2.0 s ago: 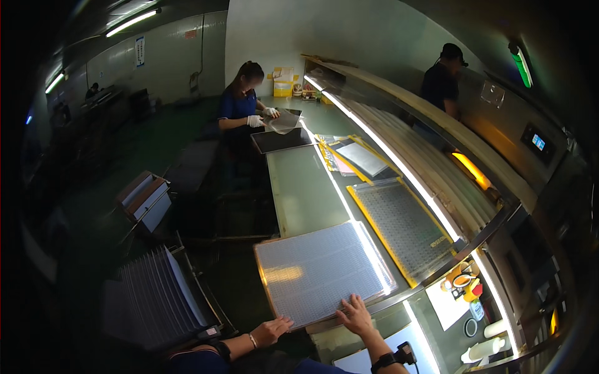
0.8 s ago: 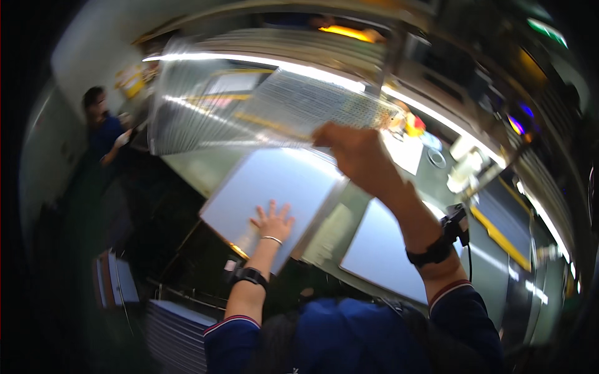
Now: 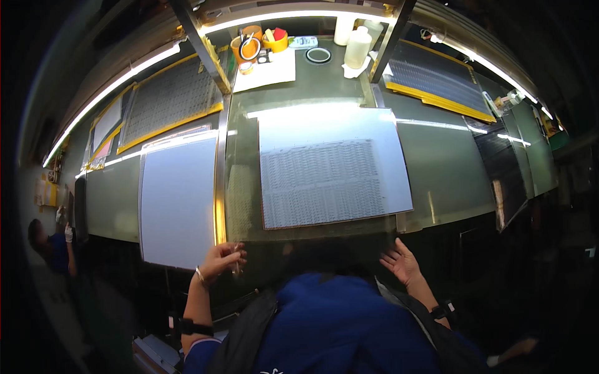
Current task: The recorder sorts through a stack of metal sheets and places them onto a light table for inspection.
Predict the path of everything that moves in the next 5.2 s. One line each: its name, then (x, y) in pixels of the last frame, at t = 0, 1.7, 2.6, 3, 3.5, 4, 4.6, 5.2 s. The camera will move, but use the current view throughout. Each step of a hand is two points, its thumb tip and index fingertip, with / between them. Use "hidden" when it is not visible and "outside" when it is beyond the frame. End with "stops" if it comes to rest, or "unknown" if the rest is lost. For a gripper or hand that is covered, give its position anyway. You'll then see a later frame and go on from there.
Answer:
transparent film with printed circuit pattern: (318, 182) (332, 171) (334, 164) (337, 159) (333, 157) (342, 148) stops
left hand: (238, 253)/(242, 246) (270, 226)/(278, 198) (261, 238)/(267, 208) (261, 233)/(268, 204) (270, 214)/(263, 193) (274, 139)/(264, 121) (274, 135)/(264, 118) (268, 142)/(258, 126)
right hand: (398, 243)/(392, 244) (414, 197)/(417, 189) (387, 122)/(385, 114) (388, 118)/(385, 113) (378, 130)/(386, 118) (382, 170)/(392, 146) (359, 208)/(354, 195) (386, 140)/(395, 125)

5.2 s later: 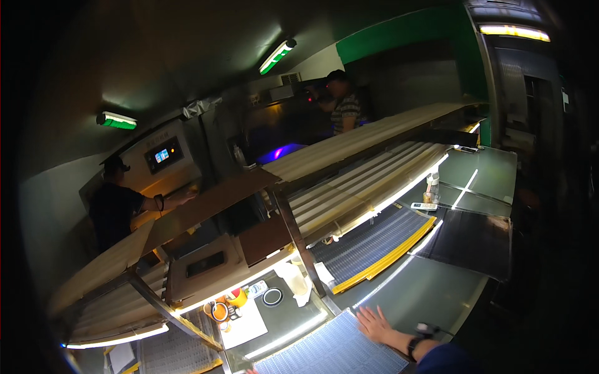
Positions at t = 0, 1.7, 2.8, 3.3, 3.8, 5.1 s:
transparent film with printed circuit pattern: (328, 354) outside hidden outside stops
pale blue copper-edged metal sheet: (328, 354) outside outside stops
left hand: outside/(255, 368) outside outside unknown
right hand: (359, 328)/(359, 313) outside outside outside outside outside

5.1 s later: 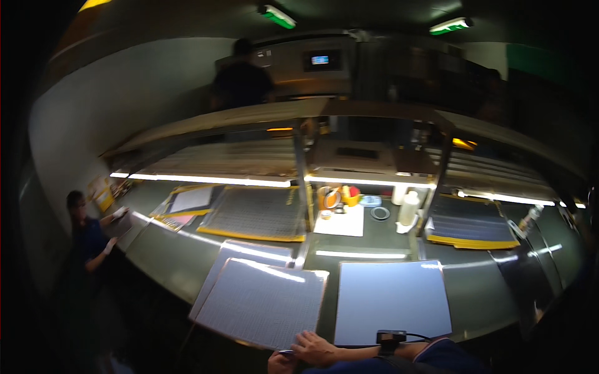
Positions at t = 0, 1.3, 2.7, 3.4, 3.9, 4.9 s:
pale blue copper-edged metal sheet: (262, 304) (265, 296) (265, 300) (256, 330) outside outside
transparent film with printed circuit pattern: (262, 304) (266, 296) (265, 300) (258, 322) (294, 279) (313, 294)
left hand: (283, 353)/(290, 350) (251, 345)/(251, 343) (248, 351)/(245, 343) (248, 364)/(241, 356) outside outside
right hand: (299, 355)/(294, 345) (290, 355)/(285, 348) (290, 350)/(287, 348) (296, 367)/(288, 363) (353, 271)/(353, 272) (363, 274)/(362, 274)

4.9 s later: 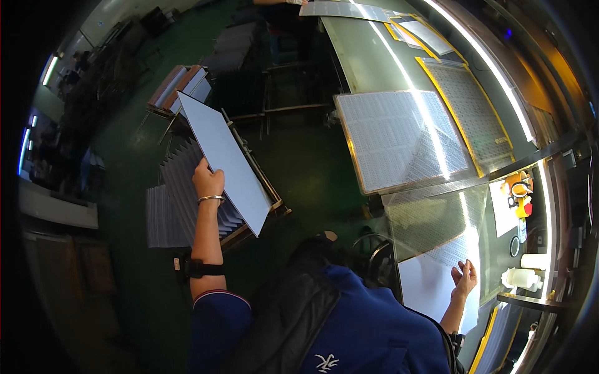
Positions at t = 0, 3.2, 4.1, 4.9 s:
left hand: (216, 171)/(216, 159) (232, 134)/(229, 122) (219, 153)/(219, 146) (225, 153)/(224, 147)
right hand: (468, 262)/(467, 260) (430, 277)/(429, 273) (434, 284)/(438, 281) (446, 278)/(446, 277)

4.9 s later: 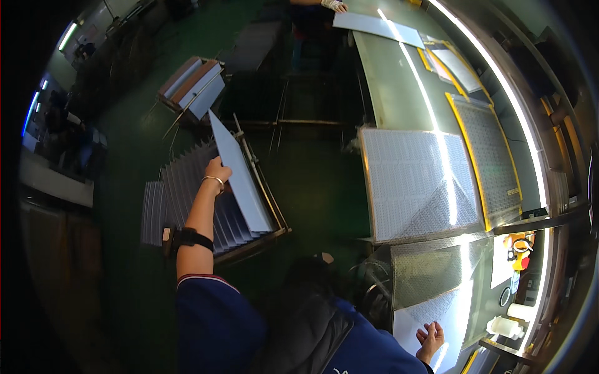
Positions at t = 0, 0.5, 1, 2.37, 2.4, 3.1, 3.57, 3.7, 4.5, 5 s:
pale blue copper-edged metal sheet: (240, 178) (254, 184) (254, 184) hidden hidden hidden hidden hidden hidden hidden
transparent film with printed circuit pattern: (440, 262) (436, 264) (448, 316) (432, 348) (432, 348) (431, 349) (438, 349) (427, 342) (432, 347) (433, 347)
left hand: (231, 169)/(230, 161) (354, 267)/(363, 245) (398, 306)/(412, 303) (390, 304)/(403, 308) (389, 302)/(403, 307) (385, 301)/(403, 309) (387, 300)/(404, 309) (383, 295)/(399, 302) (379, 294)/(398, 301) (379, 297)/(397, 295)
right hand: (434, 324)/(434, 322) (421, 331)/(422, 327) (425, 369)/(427, 359) outside outside outside outside outside (446, 360)/(450, 358) (445, 361)/(449, 359)

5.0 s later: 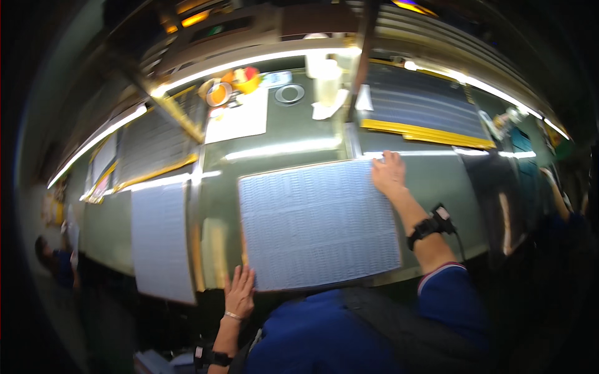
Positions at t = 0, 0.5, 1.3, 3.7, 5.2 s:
transparent film with printed circuit pattern: (318, 224) (304, 223) (341, 207) (255, 259) (255, 259)
left hand: (254, 290)/(252, 271) (269, 213)/(256, 197) (257, 193)/(245, 180) (277, 283)/(266, 265) (251, 275)/(258, 271)
right hand: (375, 168)/(375, 159) (370, 174)/(375, 159) (388, 268)/(396, 243) (388, 228)/(402, 211) (385, 224)/(394, 212)

